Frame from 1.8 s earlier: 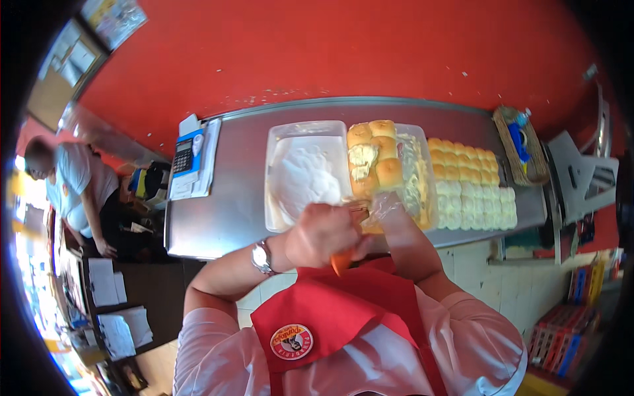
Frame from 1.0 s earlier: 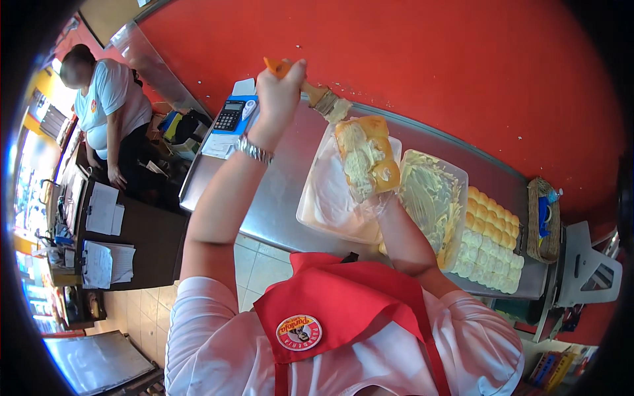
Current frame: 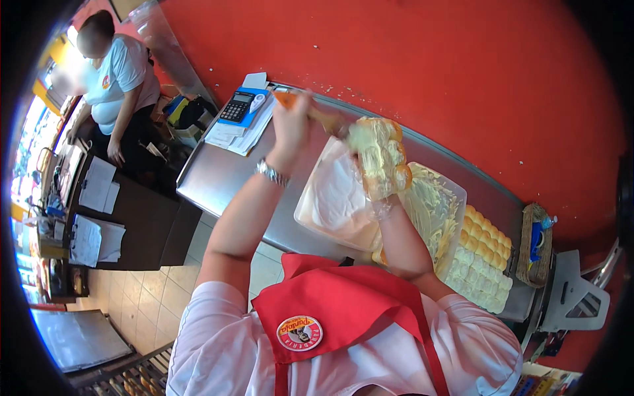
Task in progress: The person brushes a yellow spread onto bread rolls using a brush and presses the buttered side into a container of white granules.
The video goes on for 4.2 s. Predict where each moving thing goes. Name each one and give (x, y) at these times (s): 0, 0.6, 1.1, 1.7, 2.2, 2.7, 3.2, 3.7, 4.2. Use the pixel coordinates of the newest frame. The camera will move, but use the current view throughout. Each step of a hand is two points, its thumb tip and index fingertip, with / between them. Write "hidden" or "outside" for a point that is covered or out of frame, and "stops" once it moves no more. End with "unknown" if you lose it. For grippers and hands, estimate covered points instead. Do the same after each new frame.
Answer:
pastry brush with orange handle: (319, 116) (306, 126) (339, 172) (408, 241) (417, 225) (366, 130) (392, 233) (403, 240) (395, 226)
slab of six bread rolls: (380, 156) (386, 151) (393, 145) (420, 173) (433, 177) (416, 171) (421, 172) (416, 180) (425, 167)
left hand: (310, 93)/(308, 102) (277, 110)/(287, 120) (334, 161)/(326, 174) (402, 248)/(405, 247) (418, 214)/(406, 217) (341, 104)/(348, 117) (398, 224)/(382, 221) (402, 251)/(400, 249) (396, 217)/(380, 223)
right hand: (359, 149)/(361, 130) (386, 142)/(374, 127) (392, 138)/(380, 126) (433, 160)/(420, 146) (444, 168)/(434, 151) (416, 155)/(406, 143) (426, 155)/(415, 143) (424, 165)/(412, 154) (430, 150)/(415, 139)

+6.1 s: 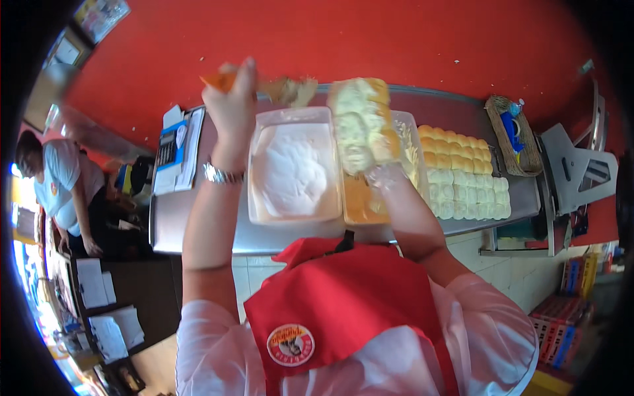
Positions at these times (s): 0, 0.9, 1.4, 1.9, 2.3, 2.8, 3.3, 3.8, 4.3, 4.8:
pastry brush with orange handle: (266, 87) (355, 129) (246, 77) (198, 94) (230, 140) (240, 171) (211, 135) (201, 138) (159, 129) (193, 137)
slab of six bread rolls: (364, 124) (386, 152) (302, 147) (279, 137) (262, 139) (237, 133) (258, 158) (248, 167) (250, 172) (255, 174)
left hand: (262, 80)/(261, 89) (357, 130)/(353, 135) (272, 57)/(268, 74) (203, 75)/(206, 91) (230, 129)/(227, 134) (240, 154)/(236, 164) (214, 139)/(209, 145) (192, 124)/(186, 132) (142, 113)/(145, 127) (184, 127)/(185, 139)
right hand: (375, 103)/(359, 102) (411, 137)/(389, 129) (322, 108)/(300, 120) (283, 107)/(260, 114) (258, 107)/(231, 115) (248, 112)/(231, 120) (250, 123)/(229, 130) (244, 134)/(224, 137) (252, 131)/(229, 146) (258, 132)/(232, 144)

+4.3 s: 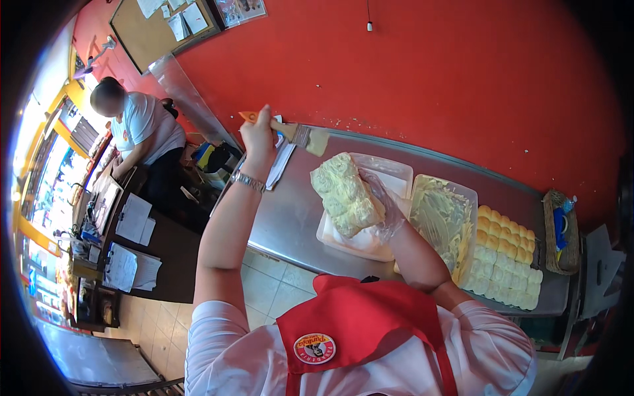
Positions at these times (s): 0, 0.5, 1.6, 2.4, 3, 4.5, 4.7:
pastry brush with orange handle: (286, 130) (323, 150) (353, 238) (293, 166) (349, 206) (248, 225) (238, 240)
slab of six bread rolls: (347, 194) (352, 196) (367, 171) (353, 172) (345, 172) (366, 222) (375, 214)
left hand: (277, 110)/(276, 122) (319, 139)/(316, 148) (354, 248)/(348, 252) (291, 159)/(288, 169) (350, 213)/(350, 214) (228, 213)/(233, 220) (219, 229)/(224, 238)
right hand: (360, 164)/(338, 168) (366, 167)/(344, 168) (383, 156)/(360, 149) (365, 150)/(343, 147) (361, 155)/(340, 153) (363, 213)/(364, 201) (374, 204)/(369, 202)

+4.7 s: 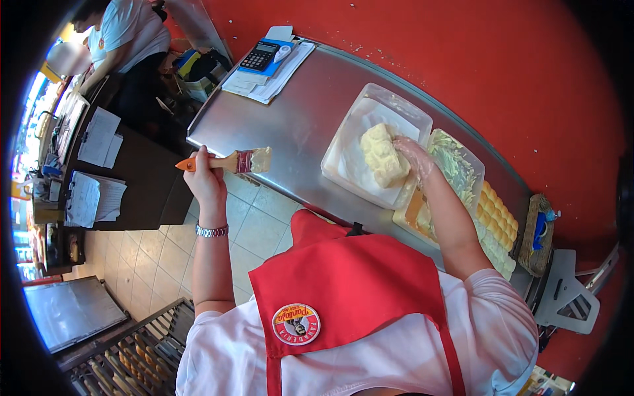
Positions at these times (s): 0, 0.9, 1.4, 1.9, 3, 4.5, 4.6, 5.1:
pastry brush with orange handle: (227, 162) (237, 163) (233, 160) (229, 162) (327, 114) (449, 197) (457, 197) (449, 207)
slab of six bread rolls: (384, 154) (380, 149) (397, 148) (373, 153) (533, 276) (539, 255) (534, 249) (512, 242)
left hand: (203, 147)/(208, 159) (210, 149)/(216, 159) (209, 148)/(215, 158) (205, 148)/(213, 159) (296, 87)/(292, 93) (453, 177)/(447, 184) (465, 177)/(455, 187) (455, 189)/(447, 200)
right hand: (387, 144)/(379, 140) (401, 142)/(386, 136) (411, 139)/(400, 132) (375, 140)/(368, 137) (528, 273)/(527, 263) (540, 256)/(542, 250) (534, 253)/(536, 242) (529, 240)/(520, 243)

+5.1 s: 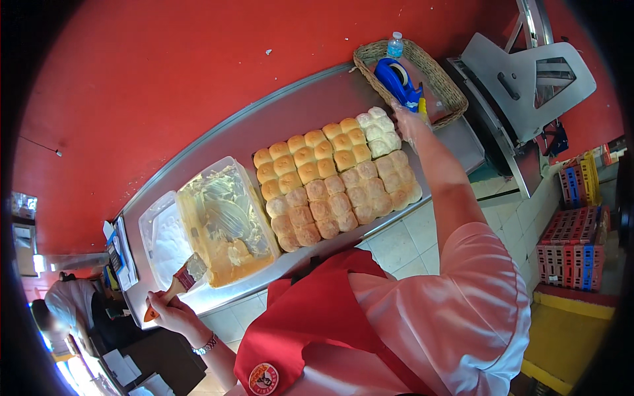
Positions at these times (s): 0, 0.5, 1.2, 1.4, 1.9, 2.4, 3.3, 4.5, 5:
pastry brush with orange handle: (175, 287) (175, 301) (172, 308) (173, 326) (153, 310) (165, 288) (189, 243) (135, 239) (164, 243)
slab of six bread rolls: (348, 143) (348, 143) (348, 143) (350, 143) (346, 137) (321, 67) (236, 195) (179, 223) (209, 198)
left hand: (147, 295)/(158, 298) (147, 312)/(155, 311) (150, 317)/(160, 322) (153, 333)/(161, 333) (137, 312)/(145, 314) (146, 286)/(153, 290) (174, 231)/(180, 240) (128, 235)/(133, 239) (155, 235)/(157, 238)
right hand: (394, 105)/(395, 116) (371, 102)/(383, 104) (348, 130)/(342, 122) (347, 136)/(335, 126) (351, 121)/(335, 110) (353, 57)/(319, 51) (250, 171)/(229, 170) (184, 195)/(167, 198) (213, 173)/(192, 182)

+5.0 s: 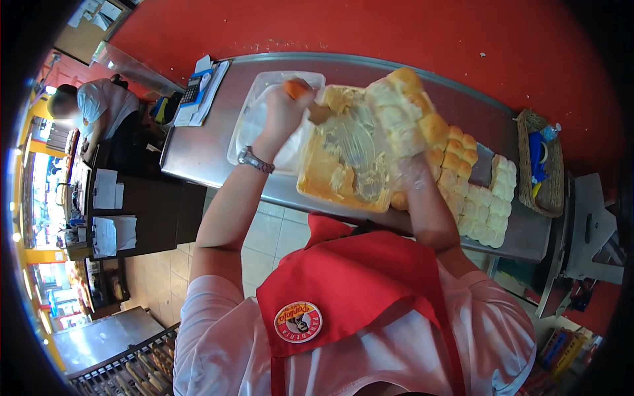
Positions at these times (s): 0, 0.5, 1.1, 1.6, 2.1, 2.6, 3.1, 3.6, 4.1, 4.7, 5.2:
pastry brush with orange handle: (315, 107) (310, 160) (381, 163) (407, 181) (403, 193) (406, 186) (333, 52) (390, 148) (334, 75) (352, 89) (292, 65)
slab of six bread rolls: (406, 112) (426, 127) (378, 108) (376, 110) (376, 111) (374, 111) (371, 117) (373, 103) (369, 114) (365, 125) (374, 114)
left hand: (315, 92)/(311, 96) (321, 136)/(315, 143) (392, 154)/(390, 152) (400, 163)/(402, 158) (406, 193)/(401, 191) (401, 180)/(403, 181) (331, 33)/(325, 48) (376, 139)/(374, 139) (332, 66)/(322, 75) (356, 82)/(344, 83) (290, 59)/(294, 66)
right hand: (418, 97)/(394, 86) (446, 117)/(419, 103) (409, 99)/(372, 86) (396, 90)/(371, 77) (397, 92)/(372, 80) (399, 91)/(373, 76) (395, 93)/(370, 78) (399, 91)/(373, 74) (393, 89)/(369, 72) (383, 90)/(361, 76) (401, 94)/(377, 81)

